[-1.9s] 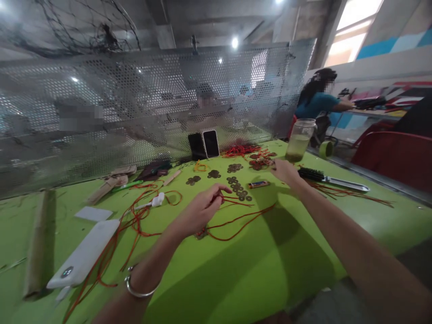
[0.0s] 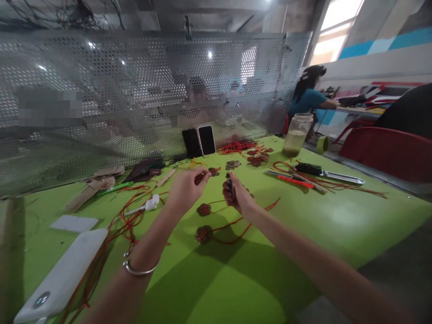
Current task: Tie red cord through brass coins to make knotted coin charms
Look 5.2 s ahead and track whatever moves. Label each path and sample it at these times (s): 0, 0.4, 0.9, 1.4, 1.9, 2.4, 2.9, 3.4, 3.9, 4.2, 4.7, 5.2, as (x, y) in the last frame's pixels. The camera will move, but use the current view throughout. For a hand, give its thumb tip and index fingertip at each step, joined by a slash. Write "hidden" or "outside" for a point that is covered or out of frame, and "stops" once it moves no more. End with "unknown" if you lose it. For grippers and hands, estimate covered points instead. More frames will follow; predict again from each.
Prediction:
small lighter: (231, 186) (229, 189) (230, 190) (232, 185) (245, 172) (246, 174) (249, 173) (245, 173) (234, 186) (230, 195) (231, 192) (232, 190)
brass coin charm with red cord: (203, 176) (206, 174) (208, 171) (216, 173) (224, 178) (222, 179) (222, 179) (220, 178) (217, 177) (209, 172) (206, 170) (213, 176)
left hand: (211, 175)/(210, 178) (209, 173)/(210, 175) (210, 175)/(211, 169) (215, 176)/(214, 175) (223, 182)/(225, 178) (226, 181)/(223, 185) (224, 182)/(223, 181) (220, 181)/(220, 180) (219, 179)/(218, 179) (210, 174)/(209, 174) (206, 171)/(207, 171) (216, 177)/(215, 179)
right hand: (229, 173)/(228, 189) (226, 180)/(230, 195) (228, 180)/(229, 196) (232, 174)/(228, 187) (234, 175)/(238, 182) (234, 174)/(237, 187) (235, 173)/(240, 184) (233, 175)/(237, 183) (234, 174)/(232, 190) (227, 182)/(229, 197) stops

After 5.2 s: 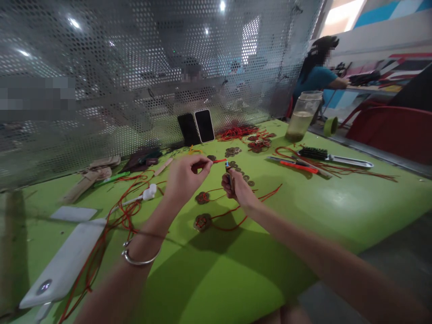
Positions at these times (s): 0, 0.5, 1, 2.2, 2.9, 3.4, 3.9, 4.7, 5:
small lighter: (230, 177) (230, 176) (230, 177) (231, 177) (231, 176) (233, 176) (262, 162) (269, 176) (269, 176)
brass coin charm with red cord: (209, 163) (211, 164) (210, 163) (211, 163) (210, 163) (210, 162) (213, 170) (246, 227) (246, 230)
left hand: (212, 164)/(211, 166) (213, 165)/(212, 167) (213, 164)/(213, 166) (212, 164)/(213, 167) (213, 164)/(213, 166) (212, 164)/(211, 166) (222, 170)/(221, 173) (242, 228)/(243, 231) (243, 233)/(242, 234)
right hand: (227, 169)/(227, 182) (228, 169)/(227, 182) (228, 166)/(229, 182) (228, 169)/(229, 181) (227, 167)/(229, 181) (231, 163)/(230, 179) (257, 167)/(263, 167) (294, 165)/(291, 158) unknown

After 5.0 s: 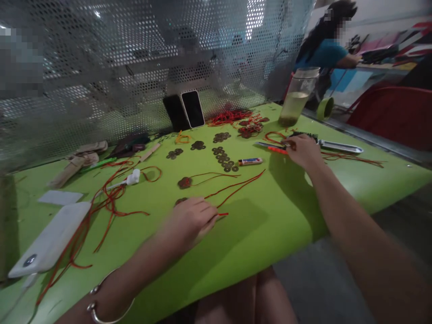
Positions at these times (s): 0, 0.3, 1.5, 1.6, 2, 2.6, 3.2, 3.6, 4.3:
wooden-handled craft tool with dark tip: (285, 141) (292, 146) (243, 218) (243, 219) (245, 222) (243, 225) stops
left hand: (216, 217)/(216, 218) (214, 220)/(216, 222) (216, 223)/(215, 226) (216, 224)/(215, 226) (215, 223)/(215, 226) (214, 223)/(213, 226) (214, 222)/(213, 226) (214, 221)/(213, 225) (216, 220)/(216, 223)

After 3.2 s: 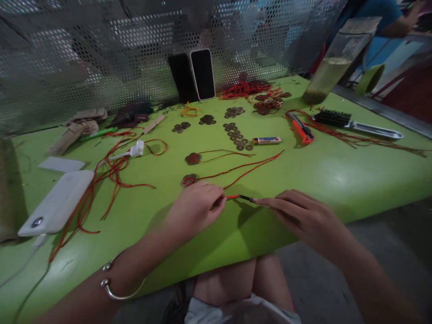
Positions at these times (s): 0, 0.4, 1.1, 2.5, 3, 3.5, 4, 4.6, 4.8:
brass coin charm with red cord: (226, 198) (227, 198) (228, 196) (234, 195) (231, 194) (234, 194) (239, 193) stops
wooden-handled craft tool with dark tip: (269, 204) (269, 204) (269, 203) (274, 203) (277, 202) (284, 201) stops
left hand: (224, 199)/(222, 204) (224, 199)/(222, 203) (226, 198)/(225, 201) (231, 197)/(232, 199) (234, 198)/(231, 199) (236, 198)/(236, 198) (237, 197)/(243, 191) (236, 197)/(243, 187) (237, 198)/(241, 192)

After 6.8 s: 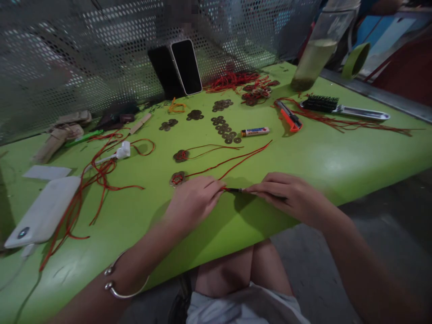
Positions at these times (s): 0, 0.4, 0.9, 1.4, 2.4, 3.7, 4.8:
brass coin charm with red cord: (225, 189) (226, 189) (226, 189) (225, 189) (224, 190) (206, 194) (178, 200)
wooden-handled craft tool with dark tip: (259, 193) (260, 193) (260, 193) (259, 193) (260, 193) (252, 179) (252, 179)
left hand: (221, 192)/(224, 187) (221, 193)/(228, 185) (221, 192)/(220, 191) (222, 192)/(220, 192) (222, 193)/(220, 192) (210, 195)/(212, 196) (203, 228)/(211, 201)
right hand: (261, 195)/(246, 192) (263, 195)/(247, 191) (262, 195)/(246, 191) (262, 195)/(246, 191) (262, 194)/(246, 190) (231, 189)/(234, 194) (241, 198)/(225, 191)

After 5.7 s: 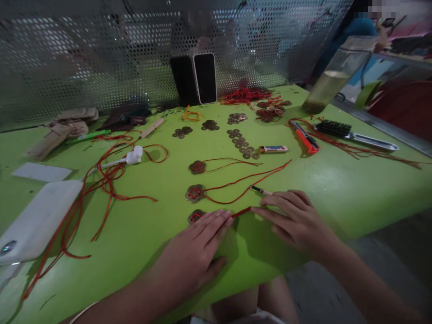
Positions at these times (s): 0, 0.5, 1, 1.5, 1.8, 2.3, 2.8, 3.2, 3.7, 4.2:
wooden-handled craft tool with dark tip: (269, 195) (276, 198) (301, 202) (300, 183) (295, 183) (298, 185) (299, 187) (301, 196) (297, 190) (298, 189)
left hand: (224, 254)/(233, 221) (229, 245)/(237, 220) (244, 218)/(248, 211) (241, 218)/(249, 210) stops
right hand: (271, 219)/(255, 212) (274, 200)/(267, 186) (282, 200)/(276, 188) (265, 194)/(268, 196) (261, 196)/(269, 195) (262, 198)/(269, 197) (262, 200)/(269, 198) (260, 205)/(264, 202) (263, 202)/(267, 200) (261, 200)/(270, 200)

